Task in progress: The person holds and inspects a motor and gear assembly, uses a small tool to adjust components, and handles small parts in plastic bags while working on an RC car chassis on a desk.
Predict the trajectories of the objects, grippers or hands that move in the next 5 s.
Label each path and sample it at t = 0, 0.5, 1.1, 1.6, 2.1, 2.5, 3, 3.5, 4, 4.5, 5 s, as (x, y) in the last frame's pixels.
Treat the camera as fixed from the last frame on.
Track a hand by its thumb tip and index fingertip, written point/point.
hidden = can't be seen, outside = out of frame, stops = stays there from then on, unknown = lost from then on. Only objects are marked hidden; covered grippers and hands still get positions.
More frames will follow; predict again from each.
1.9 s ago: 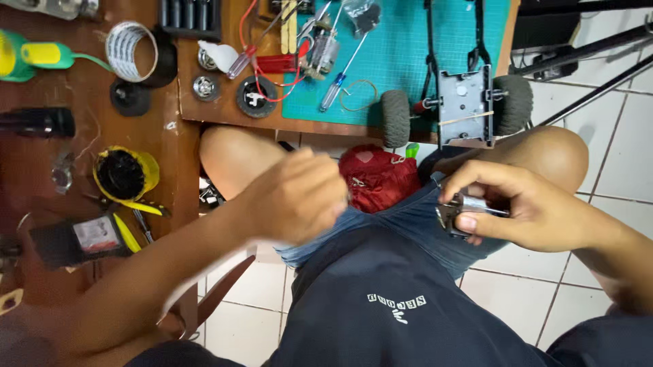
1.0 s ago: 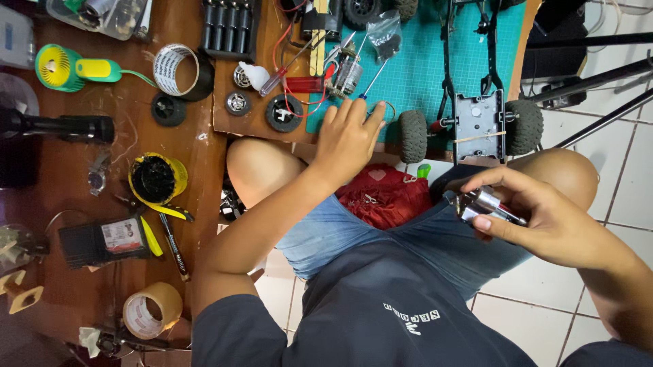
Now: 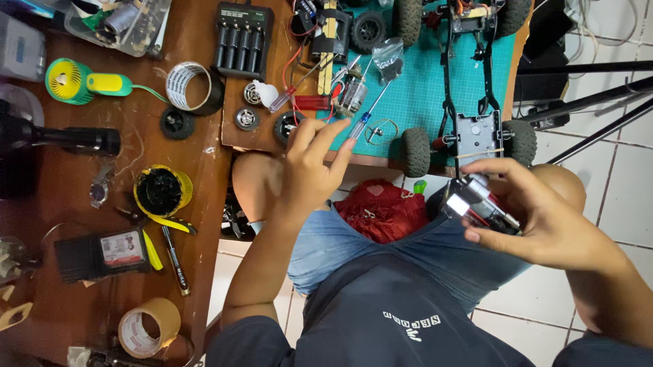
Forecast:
silver motor and gearbox assembly: (474, 202) (422, 216) (394, 222) (396, 224) (398, 224) (398, 226) (400, 227) (402, 227) (403, 227) (396, 232) (397, 246)
left hand: (351, 143)/(346, 124) (364, 123)/(361, 115) (347, 186)/(360, 150) (347, 184)/(363, 150) (350, 182)/(367, 148) (353, 181)/(367, 149) (354, 181)/(369, 150) (355, 182)/(370, 151) (355, 182)/(372, 151) (355, 185)/(365, 151) (311, 211)/(316, 186)
right hand: (474, 242)/(467, 178) (422, 242)/(412, 190) (398, 243)/(377, 212) (397, 244)/(380, 210) (399, 243)/(382, 211) (400, 245)/(383, 212) (402, 247)/(385, 213) (404, 247)/(387, 214) (405, 247)/(387, 213) (401, 252)/(380, 220) (404, 269)/(380, 228)

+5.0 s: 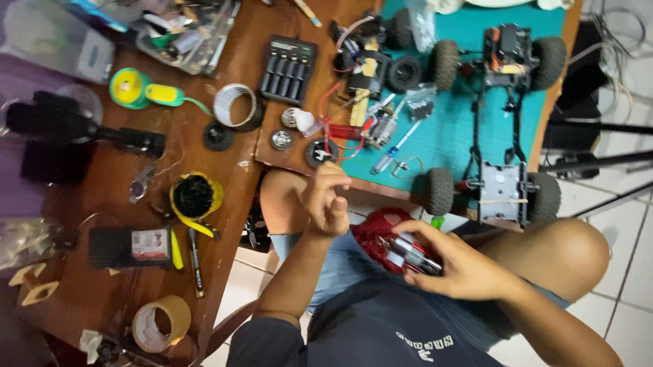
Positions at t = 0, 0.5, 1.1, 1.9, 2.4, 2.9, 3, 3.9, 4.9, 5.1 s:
silver motor and gearbox assembly: (410, 254) (437, 201) (297, 49) outside (96, 31) (120, 33) stops
wooden popsicle stick piece: hidden (190, 29) (190, 29) hidden hidden (154, 0) outside (163, 2) stops
left hand: (341, 200)/(347, 180) (270, 177)/(275, 166) (116, 178)/(131, 156) (58, 186)/(76, 151) (73, 176)/(89, 148) (59, 175)/(83, 146) (63, 171)/(86, 144) (60, 169)/(88, 145) (85, 153)/(111, 132) (94, 147)/(119, 131)
right hand: (410, 279)/(395, 235) (419, 250)/(390, 185) (252, 82)/(221, 31) outside (63, 49)/outside (102, 2)/(90, 0) outside outside (440, 79)/(439, 44) (496, 121)/(505, 87)

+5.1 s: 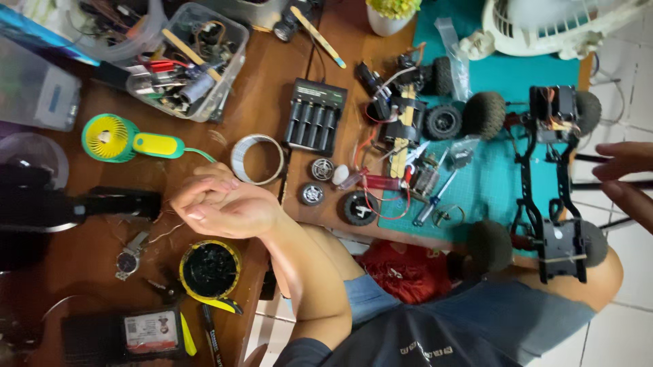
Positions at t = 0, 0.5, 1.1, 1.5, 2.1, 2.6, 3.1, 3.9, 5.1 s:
small metal gear shaft: (444, 215) (444, 215) (444, 215) (444, 215) (441, 198) (430, 212) (446, 217) (527, 215) (445, 152)
left hand: (191, 211)/(209, 187) (374, 234)/(354, 186) (494, 207)/(486, 199) (482, 195)/(469, 197) (483, 194)/(474, 190) (467, 206)/(460, 206) (476, 211)/(469, 208) (542, 208)/(542, 198) (476, 149)/(476, 137)
right hand: (597, 178)/(599, 145) (613, 242)/(613, 209) (642, 265)/(639, 239) outside outside outside (611, 239)/(602, 212) (588, 222)/(586, 210) (460, 177)/(482, 153)

